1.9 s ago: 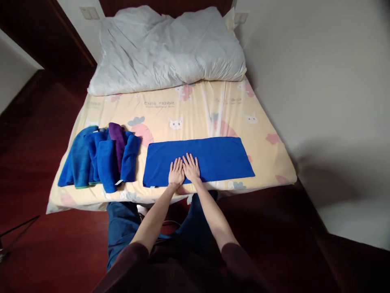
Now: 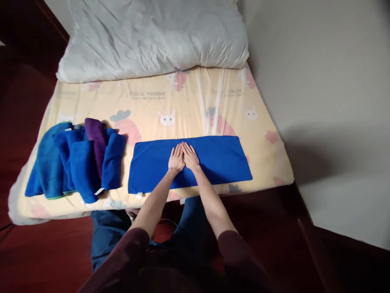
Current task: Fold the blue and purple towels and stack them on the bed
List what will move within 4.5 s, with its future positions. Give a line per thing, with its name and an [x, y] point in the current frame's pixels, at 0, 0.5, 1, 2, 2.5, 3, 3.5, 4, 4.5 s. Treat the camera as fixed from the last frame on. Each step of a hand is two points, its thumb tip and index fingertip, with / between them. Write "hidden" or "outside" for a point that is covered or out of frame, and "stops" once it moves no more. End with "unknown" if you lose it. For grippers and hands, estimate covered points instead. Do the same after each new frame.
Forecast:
left hand: [185, 156]/[184, 145] [175, 152]/[173, 142] [148, 144]/[139, 136] [138, 206]/[132, 193] [135, 208]/[135, 194] [158, 162]/[162, 159] [187, 138]/[188, 135] [188, 134]/[188, 133] [187, 133]/[188, 131]
right hand: [184, 153]/[180, 143] [191, 148]/[191, 139] [231, 141]/[235, 133] [200, 236]/[195, 228] [192, 188]/[192, 190] [191, 184]/[191, 186] [191, 183]/[191, 186] [191, 185]/[192, 188] [192, 186]/[192, 190]

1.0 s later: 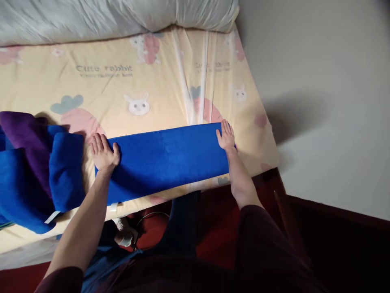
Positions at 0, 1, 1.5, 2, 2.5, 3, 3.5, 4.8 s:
blue towel with white tag: [169, 160] [169, 160] [169, 160] [169, 160] [172, 159] [171, 160] [171, 160] [137, 197]
left hand: [117, 145]/[102, 136] [115, 223]/[103, 210] [112, 226]/[108, 210] [132, 169]/[137, 163] [168, 132]/[168, 128] [168, 128]/[168, 125] [166, 126]/[169, 124] outside
right hand: [219, 131]/[223, 122] [191, 240]/[184, 231] [177, 194]/[178, 194] [177, 188]/[177, 188] [176, 186]/[177, 188] [177, 188]/[178, 191] [177, 189]/[179, 193] [224, 233]/[217, 195]

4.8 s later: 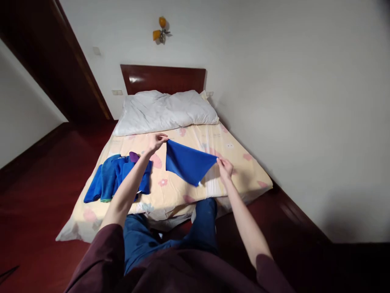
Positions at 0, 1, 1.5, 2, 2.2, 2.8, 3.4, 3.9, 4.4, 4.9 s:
blue towel with white tag: [190, 162] [186, 169] [183, 174] [181, 157] [179, 174] [180, 177] stops
left hand: [170, 138]/[168, 137] [147, 156]/[146, 152] [157, 149]/[155, 146] [158, 164]/[157, 162] [162, 190]/[161, 188] [159, 194]/[158, 191] [194, 193]/[194, 195] [200, 192]/[200, 191] [203, 193]/[205, 191] [175, 179]/[175, 173]
right hand: [217, 158]/[218, 160] [224, 160]/[225, 155] [208, 149]/[212, 148] [203, 163]/[206, 161] [197, 185]/[200, 185] [199, 192]/[202, 192] [195, 174]/[197, 173] [192, 161]/[193, 164] [194, 159]/[195, 163] [176, 174]/[175, 169]

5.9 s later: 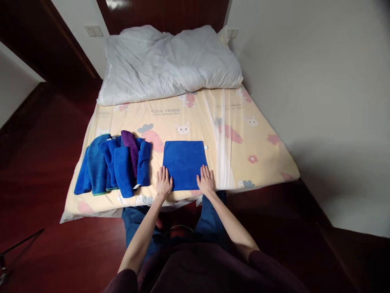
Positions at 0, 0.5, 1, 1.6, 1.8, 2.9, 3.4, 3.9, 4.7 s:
left hand: [172, 177]/[168, 167] [182, 151]/[181, 143] [180, 150]/[177, 142] [180, 159]/[176, 150] [176, 173]/[173, 164] [164, 193]/[170, 187] [166, 192]/[171, 187] [161, 195]/[166, 191] [162, 190]/[162, 190]
right hand: [198, 174]/[200, 165] [183, 150]/[184, 142] [185, 149]/[186, 142] [190, 155]/[192, 146] [197, 168]/[199, 159] [207, 189]/[201, 182] [202, 187]/[196, 184] [211, 190]/[205, 185] [209, 184]/[211, 187]

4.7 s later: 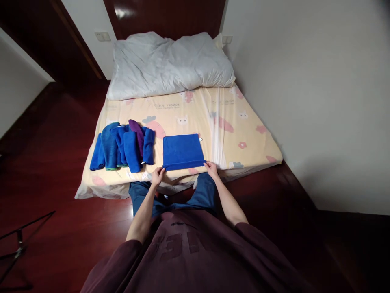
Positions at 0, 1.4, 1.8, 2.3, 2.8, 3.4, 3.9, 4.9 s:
left hand: [164, 168]/[164, 170] [171, 178]/[173, 170] [171, 174]/[172, 166] [167, 169]/[171, 164] [163, 174]/[165, 170] [163, 169]/[164, 170] [169, 180]/[171, 172] [168, 170]/[173, 163]
right hand: [204, 163]/[206, 167] [200, 169]/[198, 163] [198, 170]/[194, 162] [200, 165]/[194, 161] [201, 165]/[201, 165] [201, 162]/[202, 165] [200, 171]/[200, 164] [195, 166]/[189, 160]

